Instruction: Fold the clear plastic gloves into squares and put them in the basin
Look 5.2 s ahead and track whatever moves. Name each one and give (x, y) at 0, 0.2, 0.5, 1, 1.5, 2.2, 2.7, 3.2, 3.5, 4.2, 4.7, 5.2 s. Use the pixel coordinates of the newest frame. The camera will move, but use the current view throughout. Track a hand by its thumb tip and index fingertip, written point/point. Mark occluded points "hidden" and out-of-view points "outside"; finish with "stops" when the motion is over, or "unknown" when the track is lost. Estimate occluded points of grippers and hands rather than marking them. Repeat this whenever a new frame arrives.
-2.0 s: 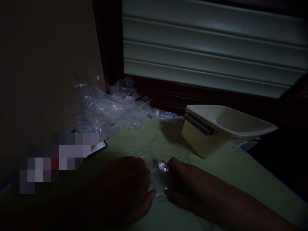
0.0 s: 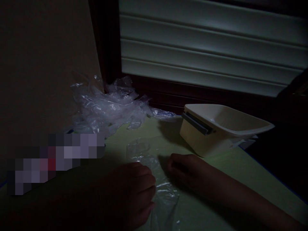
clear plastic glove: (160, 180) (159, 180) (159, 179) (159, 179) (159, 174) (155, 164) (156, 164) (156, 165) (158, 164) (154, 165) (154, 166) (154, 173)
left hand: (153, 202)/(151, 204) (151, 201)/(148, 204) (150, 196)/(149, 198) (151, 197)/(149, 200) (155, 212)/(153, 196) (152, 189)/(148, 194) (152, 173)/(147, 180) (142, 162)/(146, 153) (151, 182)/(153, 184) (146, 165)/(145, 170) (149, 177)/(145, 175) (148, 166)/(141, 174)
right hand: (171, 170)/(173, 179) (177, 180)/(172, 184) (186, 186)/(175, 187) (182, 201)/(174, 193) (179, 187)/(178, 193) (175, 190)/(171, 182) (175, 183)/(172, 187) (174, 175)/(173, 179) (169, 179)/(171, 186) (177, 167)/(174, 171) unknown

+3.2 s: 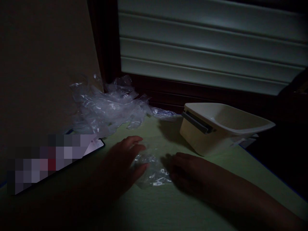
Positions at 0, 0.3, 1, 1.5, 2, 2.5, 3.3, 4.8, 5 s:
clear plastic glove: (155, 164) (158, 163) (154, 164) (153, 165) (154, 172) (155, 185) (158, 187) (157, 183) (157, 186)
left hand: (142, 161)/(145, 152) (151, 181)/(153, 183) (145, 164)/(145, 169) (149, 176)/(145, 174) (147, 166)/(141, 173) (147, 167)/(143, 174) (149, 175)/(145, 178) (135, 151)/(135, 152) (134, 153)/(135, 152)
right hand: (173, 174)/(173, 178) (169, 178)/(171, 185) (177, 166)/(174, 170) unknown

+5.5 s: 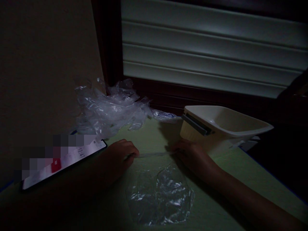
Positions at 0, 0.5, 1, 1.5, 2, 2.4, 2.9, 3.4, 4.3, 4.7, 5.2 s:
clear plastic glove: (158, 189) (158, 189) (157, 189) (156, 188) (159, 186) (158, 186) (157, 182) (157, 177) (158, 181) (156, 183) (156, 183)
left hand: (132, 154)/(137, 158) (128, 159)/(135, 168) (129, 161)/(134, 170) (130, 161)/(134, 169) (128, 163)/(134, 169) (126, 160)/(136, 167) (140, 158)/(142, 149) (138, 155)/(137, 160) (132, 161)/(141, 164) (134, 161)/(135, 170) (129, 168)/(135, 175)
right hand: (178, 152)/(170, 154) (179, 155)/(172, 160) (163, 159)/(151, 151) (165, 163)/(153, 157) (189, 162)/(174, 158) (175, 152)/(168, 148) (176, 151)/(172, 153) (174, 155)/(174, 141) (178, 163)/(177, 164) (184, 173)/(173, 176) (184, 175)/(174, 184)

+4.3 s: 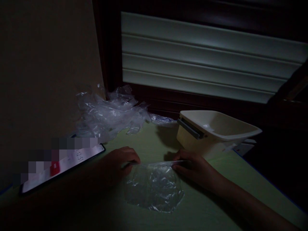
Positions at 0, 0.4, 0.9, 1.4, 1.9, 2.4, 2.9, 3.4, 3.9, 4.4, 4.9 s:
clear plastic glove: (154, 184) (153, 186) (153, 187) (150, 185) (142, 185) (154, 182) (153, 183) (151, 176) stops
left hand: (130, 164)/(138, 167) (132, 165)/(132, 173) (126, 171)/(133, 179) (126, 172)/(131, 179) (125, 171)/(130, 179) (119, 171)/(131, 179) (128, 170)/(131, 177) (140, 180)/(144, 168) (137, 170)/(135, 175) (131, 173)/(134, 182) (128, 177)/(131, 178)
right hand: (175, 166)/(173, 167) (180, 176)/(169, 179) (180, 178)/(170, 187) (164, 172)/(155, 170) (147, 175)/(146, 174) (191, 179)/(179, 171) (169, 166)/(169, 168) (174, 161)/(172, 162) (169, 171)/(165, 163) (180, 169)/(171, 173) (174, 167)/(162, 164)

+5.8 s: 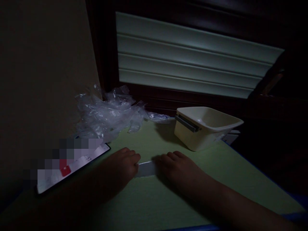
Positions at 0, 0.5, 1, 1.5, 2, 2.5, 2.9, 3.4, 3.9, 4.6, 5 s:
clear plastic glove: (152, 168) (155, 165) (156, 166) (156, 167) (157, 166) (158, 164) (158, 158) (157, 159) (159, 158) stops
left hand: (136, 164)/(134, 172) (135, 166)/(133, 173) (131, 189)/(140, 189) (141, 188)/(158, 181) (151, 182)/(158, 177) (153, 172)/(156, 176) (154, 170)/(154, 176) (153, 164)/(150, 170) (153, 169)/(153, 169) (159, 169)/(162, 170) (158, 176)/(162, 165)
right hand: (162, 170)/(157, 167) (184, 160)/(175, 155) (164, 165)/(153, 165) (169, 170)/(159, 173) (169, 172)/(161, 173) (168, 181)/(160, 176) (164, 171)/(164, 178) (163, 169)/(164, 165) (164, 173)/(160, 173) (163, 177)/(159, 173) (167, 172)/(163, 174)

